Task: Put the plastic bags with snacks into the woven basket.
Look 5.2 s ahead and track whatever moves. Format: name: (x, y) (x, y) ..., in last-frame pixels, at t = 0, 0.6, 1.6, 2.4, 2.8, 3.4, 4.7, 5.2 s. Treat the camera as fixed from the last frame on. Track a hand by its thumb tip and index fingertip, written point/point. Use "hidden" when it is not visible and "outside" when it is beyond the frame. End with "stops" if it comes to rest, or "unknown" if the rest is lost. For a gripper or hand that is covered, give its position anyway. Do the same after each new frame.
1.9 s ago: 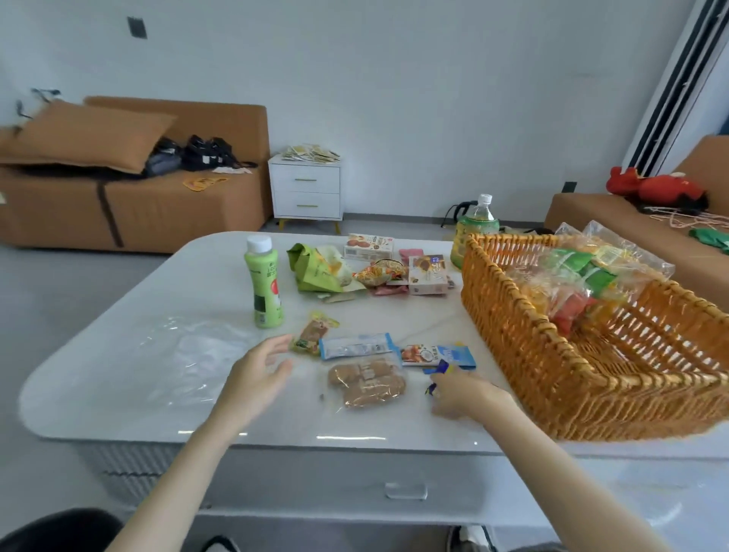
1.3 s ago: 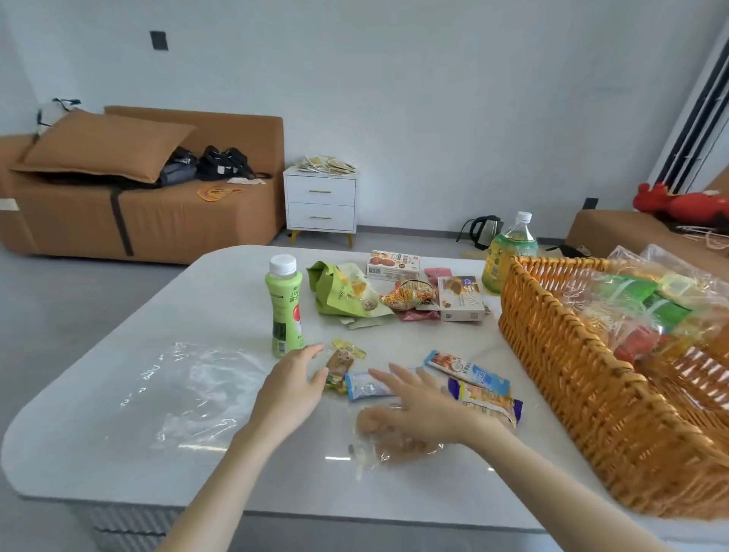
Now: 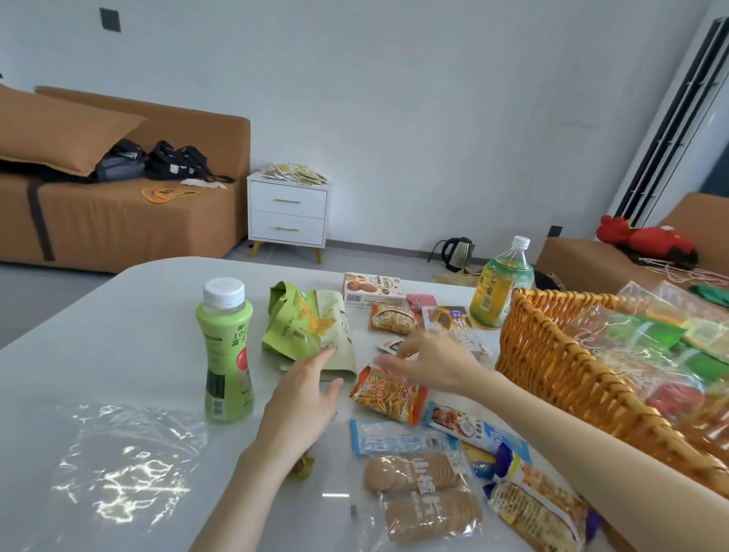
orange snack packet: (388, 394) (388, 394) (388, 394) (388, 394) (400, 396) (374, 409) (365, 443) (358, 452)
beige and orange snack packet: (393, 319) (393, 319) (386, 320) (417, 348) (417, 348) (422, 401) (425, 455) (417, 445)
white and purple biscuit box: (451, 324) (451, 324) (361, 337) (365, 344) stops
white packet with black label: (393, 346) (393, 346) (393, 346) (393, 346) (393, 346) (474, 451) (503, 522) (496, 497)
pink snack packet: (418, 370) (418, 370) (418, 370) (418, 370) (418, 370) (425, 447) (416, 507) (416, 507)
small pink square packet: (420, 302) (420, 302) (420, 302) (420, 302) (420, 302) (420, 302) (415, 399) (414, 398)
brown snack in yellow-green wrapper: (302, 463) (302, 463) (302, 463) (302, 463) (302, 463) (286, 406) (295, 474) outside
blue and yellow cracker packet: (539, 503) (539, 503) (539, 503) (539, 503) (539, 503) (539, 503) hidden (564, 511)
blue coconut snack bar: (476, 431) (476, 431) (476, 431) (476, 431) (476, 431) (506, 445) hidden (532, 458)
clear packet of hawthorn discs: (416, 484) (416, 484) (416, 484) (416, 484) (416, 484) (416, 484) (416, 484) outside
small clear packet of dark snack: hidden hidden (464, 342) hidden hidden (452, 387) (496, 443) (496, 443)
left hand: (340, 371)/(334, 336) (340, 366)/(335, 331) (340, 357)/(332, 322) (395, 361)/(387, 331) (419, 398)/(393, 344) (388, 397)/(351, 343) (363, 478)/(333, 433) (376, 504)/(348, 441)
right hand: (375, 356)/(395, 364) (381, 352)/(378, 335) (392, 315)/(388, 314) (411, 312)/(410, 303) (396, 324)/(407, 316) (421, 339)/(418, 322) (422, 400)/(406, 396) (465, 508)/(483, 450)

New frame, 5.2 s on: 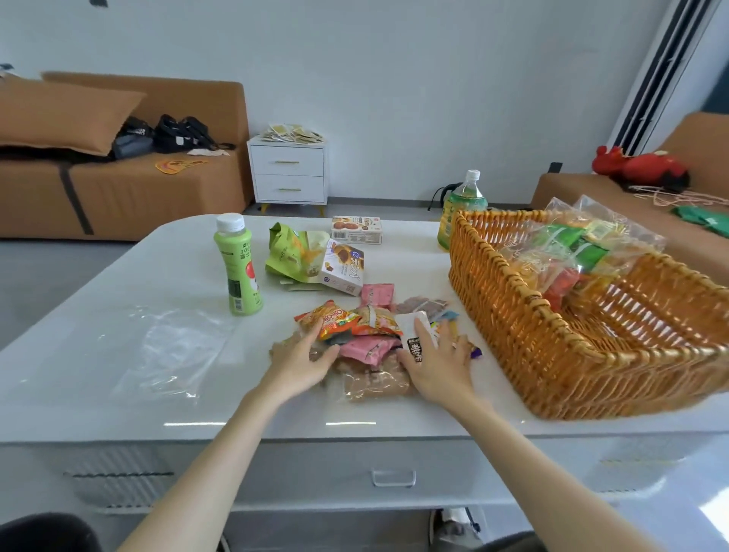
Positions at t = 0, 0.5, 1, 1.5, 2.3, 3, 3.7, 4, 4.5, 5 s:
clear plastic bag: (171, 353) (171, 353) (204, 372) (187, 369) (260, 419) (343, 434) (329, 366) (271, 348) (269, 353) (305, 324)
orange snack packet: (328, 319) (300, 331) stops
white packet with black label: (417, 338) (401, 351) stops
brown snack in yellow-green wrapper: (285, 347) (297, 380) stops
clear packet of hawthorn discs: (375, 377) (368, 383) (352, 397) stops
left hand: (338, 343)/(323, 315) (218, 386)/(178, 355) (202, 396)/(196, 372) (185, 426)/(201, 405) (231, 334)/(239, 368) (286, 385)/(294, 380) (222, 336)/(232, 340) (132, 300)/(150, 304) (193, 312)/(209, 309) (268, 370)/(267, 374)
right hand: (399, 348)/(417, 319) (312, 369)/(308, 339) (273, 374)/(268, 361) (221, 419)/(215, 416) (263, 369)/(278, 319) (330, 384)/(323, 376) (386, 315)/(378, 320) (345, 330)/(368, 286) (258, 339)/(241, 329) (343, 277)/(330, 276)

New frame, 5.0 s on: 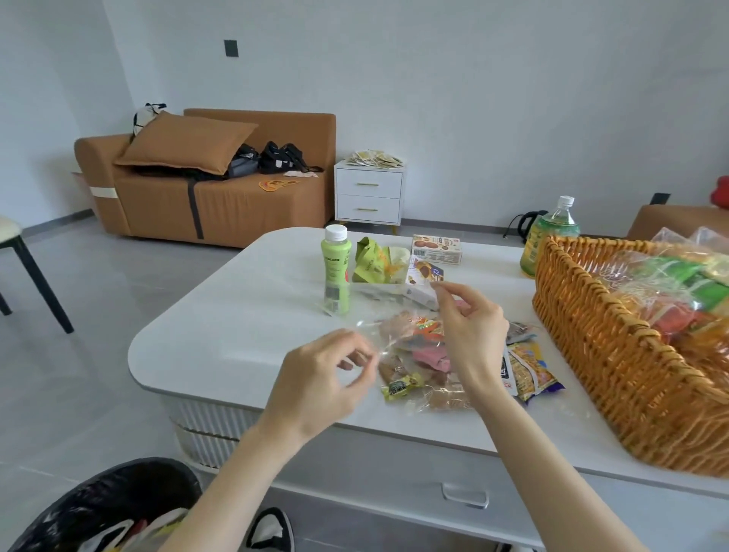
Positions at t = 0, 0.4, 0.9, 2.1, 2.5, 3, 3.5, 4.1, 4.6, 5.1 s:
clear plastic bag: (387, 330) (376, 326) (355, 327) (365, 339) (364, 350) (365, 341) (364, 356) (376, 376) (353, 390) (343, 372)
left hand: (376, 355)/(373, 359) (319, 325)/(335, 328) (285, 306)/(304, 289) (290, 298)/(303, 295) (300, 302)/(315, 300) (303, 302)/(317, 297) (325, 300)/(345, 295) (338, 306)/(357, 305) (327, 300)/(343, 319) (307, 297)/(326, 301)
right hand: (442, 285)/(430, 283) (431, 297)/(426, 299) (397, 321)/(457, 273) (426, 315)/(479, 311) (419, 329)/(395, 321) (400, 331)/(384, 295) (364, 367)/(354, 325) (355, 371)/(355, 326) (345, 372)/(329, 350) (339, 385)/(353, 323)

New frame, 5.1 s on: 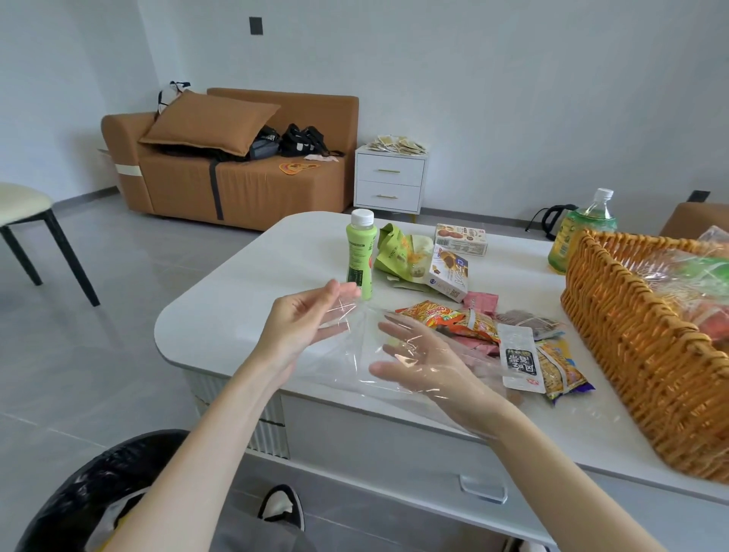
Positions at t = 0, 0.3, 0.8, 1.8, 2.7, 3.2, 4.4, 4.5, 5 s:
clear plastic bag: (370, 359) (367, 343) (320, 341) (319, 346) (321, 334) (325, 323) (334, 340) (328, 330) (313, 326)
orange snack packet: (431, 314) (431, 314) (431, 314) (431, 314) (431, 314) (423, 289) (424, 335) (418, 344) (407, 336)
beige and orange snack packet: (477, 326) (477, 326) (477, 326) (477, 326) (477, 326) (477, 326) (444, 303) (435, 310) (435, 306)
brown snack in yellow-green wrapper: hidden hidden hidden (408, 340) (414, 338) (379, 347) stops
left hand: (337, 281)/(354, 286) (317, 275)/(335, 284) (254, 270)/(247, 262) (345, 348)/(341, 331) (322, 315)/(335, 306) (349, 317)/(355, 315) (361, 311)/(380, 291) (369, 322)/(388, 300) (307, 289)/(256, 279)
right hand: (368, 372)/(381, 310) (389, 361)/(382, 326) (381, 328)/(374, 332) (433, 362)/(421, 353) (446, 317)/(444, 325) (423, 300)/(426, 279) (434, 330)/(433, 303) (422, 340)/(428, 304) (416, 328)/(428, 301)

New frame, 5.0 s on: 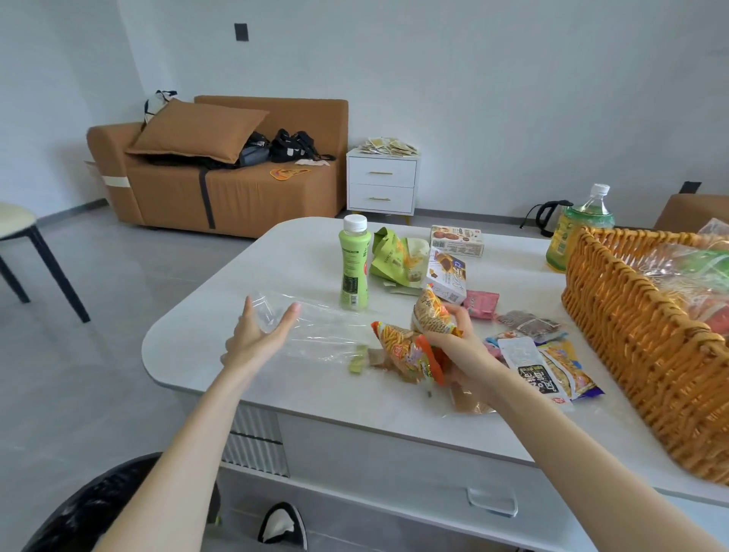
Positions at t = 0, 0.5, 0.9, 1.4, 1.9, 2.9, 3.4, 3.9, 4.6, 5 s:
clear plastic bag: (308, 339) (312, 333) (320, 334) (336, 338) (344, 363) (350, 354) (346, 353) (353, 349) (364, 349) (386, 281)
orange snack packet: (407, 352) (409, 321) (381, 318) (433, 278) (447, 336) (426, 334) (426, 391) (401, 360) (381, 333) (369, 298)
beige and orange snack packet: (434, 314) (391, 342) (409, 280) (461, 242) (448, 291) (375, 383) (375, 383) (375, 383) (375, 383) (411, 288)
left hand: (300, 301)/(246, 292) (285, 304)/(253, 294) (296, 302)/(277, 291) (294, 310)/(303, 317) (302, 307)/(300, 298) (315, 310)/(313, 299) (313, 315)/(314, 298) (319, 314)/(318, 299) (320, 319)/(315, 305) (341, 286)/(313, 251)
right hand: (415, 337)/(427, 308) (412, 348)/(395, 299) (397, 323)/(403, 269) (445, 272)/(431, 251) (466, 331)/(433, 321) (404, 351)/(429, 313) (456, 406)/(415, 368) (417, 394)/(401, 334) (403, 342)/(409, 330) (389, 213)/(370, 236)

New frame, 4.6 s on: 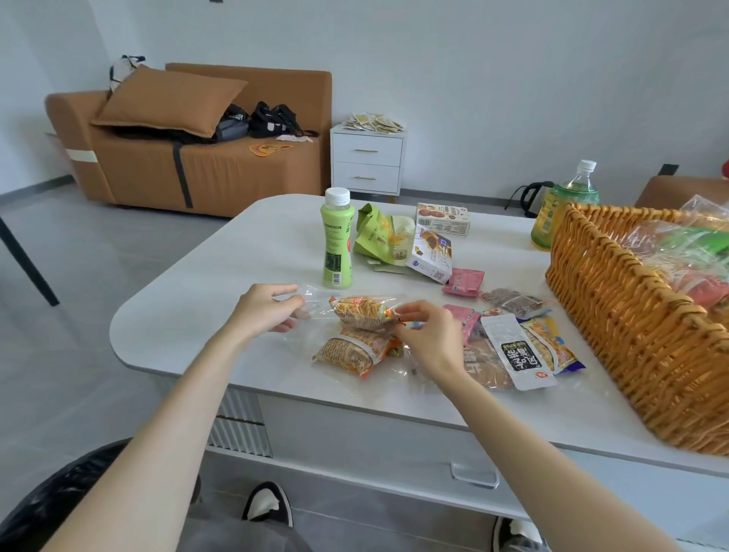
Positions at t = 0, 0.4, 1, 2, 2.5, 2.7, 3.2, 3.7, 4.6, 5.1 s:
clear plastic bag: (347, 328) (369, 253) (322, 280) (353, 265) (344, 275) (344, 300) (356, 296) (360, 283) (364, 282) (363, 295)
orange snack packet: (364, 311) (352, 272) (318, 310) (315, 304) (323, 309) (316, 337) (325, 328) (321, 317) (324, 312) (325, 324)
beige and orange snack packet: (355, 349) (396, 258) (355, 283) (371, 314) (373, 317) (368, 341) (383, 344) (372, 339) (381, 317) (380, 329)
left hand: (301, 296)/(296, 283) (321, 260)/(291, 224) (290, 235)/(317, 249) (307, 267)/(321, 280) (316, 266)/(323, 270) (335, 314)/(326, 294) (348, 306)/(338, 283) (349, 299)/(350, 264) (345, 297)/(346, 268) (348, 309)/(354, 280)
right hand: (388, 320)/(394, 308) (372, 181)/(352, 205) (362, 229)/(367, 226) (410, 249)/(389, 249) (388, 310)/(379, 294) (379, 325)/(382, 310) (384, 307)/(388, 288) (450, 206)/(414, 215) (384, 269)/(393, 274) (405, 294)/(393, 289)

